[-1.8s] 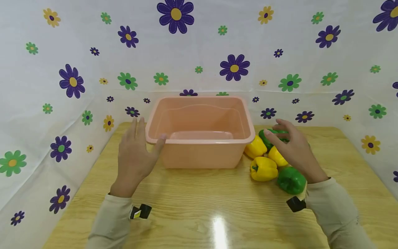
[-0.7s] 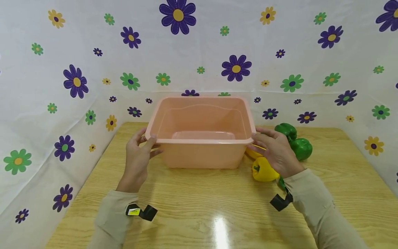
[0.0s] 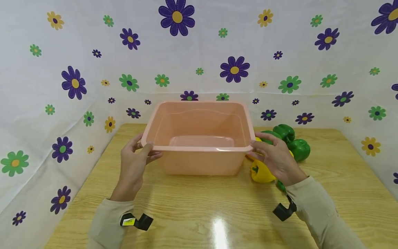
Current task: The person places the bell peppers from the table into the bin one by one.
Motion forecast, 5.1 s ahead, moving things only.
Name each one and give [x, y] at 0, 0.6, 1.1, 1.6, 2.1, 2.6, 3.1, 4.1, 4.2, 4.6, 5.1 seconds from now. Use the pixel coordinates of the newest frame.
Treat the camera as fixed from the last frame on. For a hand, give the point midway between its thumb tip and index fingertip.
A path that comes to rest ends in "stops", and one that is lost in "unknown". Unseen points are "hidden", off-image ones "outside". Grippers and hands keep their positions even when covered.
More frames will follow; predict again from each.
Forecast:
left hand: [147, 135] [143, 140] [132, 136] [168, 132] [192, 145] [191, 146] [186, 145] [183, 145] stops
right hand: [243, 136] [242, 142] [245, 139] [242, 139] [241, 140] [241, 138] [242, 139] [241, 139] [241, 139] [245, 138] [265, 134]

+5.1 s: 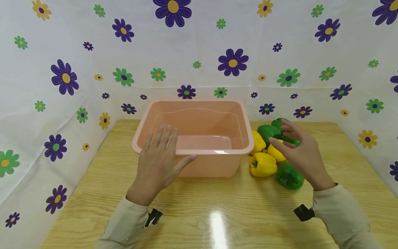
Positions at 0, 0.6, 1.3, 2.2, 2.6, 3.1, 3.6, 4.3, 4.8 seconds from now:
green bell pepper: [290, 176] [290, 176] [290, 176] [288, 175] [290, 176] [293, 173] [300, 169] [295, 144] [279, 134]
right hand: [264, 129] [281, 143] [281, 159] [280, 165] [280, 166] [284, 164] [289, 160] [287, 136] [274, 126]

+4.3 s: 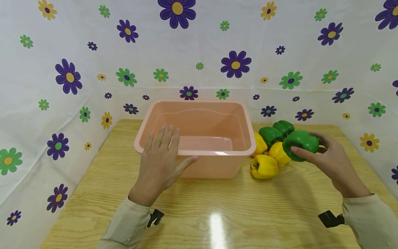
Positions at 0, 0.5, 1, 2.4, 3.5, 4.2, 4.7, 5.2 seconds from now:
green bell pepper: [300, 146] [287, 135] [270, 127] [246, 124] [235, 129] [234, 130] [189, 138] [189, 138]
right hand: [289, 138] [276, 128] [261, 120] [238, 118] [228, 123] [228, 124] [229, 122] [238, 119]

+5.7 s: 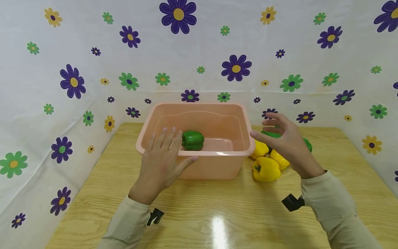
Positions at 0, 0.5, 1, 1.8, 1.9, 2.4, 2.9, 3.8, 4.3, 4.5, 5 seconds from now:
right hand: [250, 122] [257, 132] [258, 146] [256, 155] [256, 156] [255, 159] [253, 161] [250, 163] stops

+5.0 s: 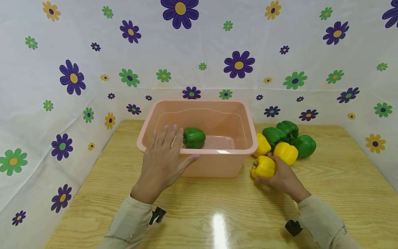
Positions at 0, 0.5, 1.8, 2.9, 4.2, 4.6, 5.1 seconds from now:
yellow bell pepper: [264, 167] [264, 168] [274, 154] [277, 138] [274, 126] [271, 124] [268, 122]
right hand: [252, 164] [253, 164] [261, 151] [264, 135] [262, 124] [259, 123] [256, 120]

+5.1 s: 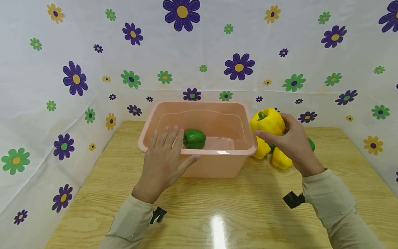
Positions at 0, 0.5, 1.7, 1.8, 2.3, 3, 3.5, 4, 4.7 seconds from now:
yellow bell pepper: [267, 123] [264, 122] [257, 120] [256, 120] [254, 120] [251, 119] [249, 120] [247, 120] [245, 121]
right hand: [256, 122] [252, 121] [246, 120] [246, 120] [244, 119] [240, 119] [238, 119] [236, 120] [234, 120]

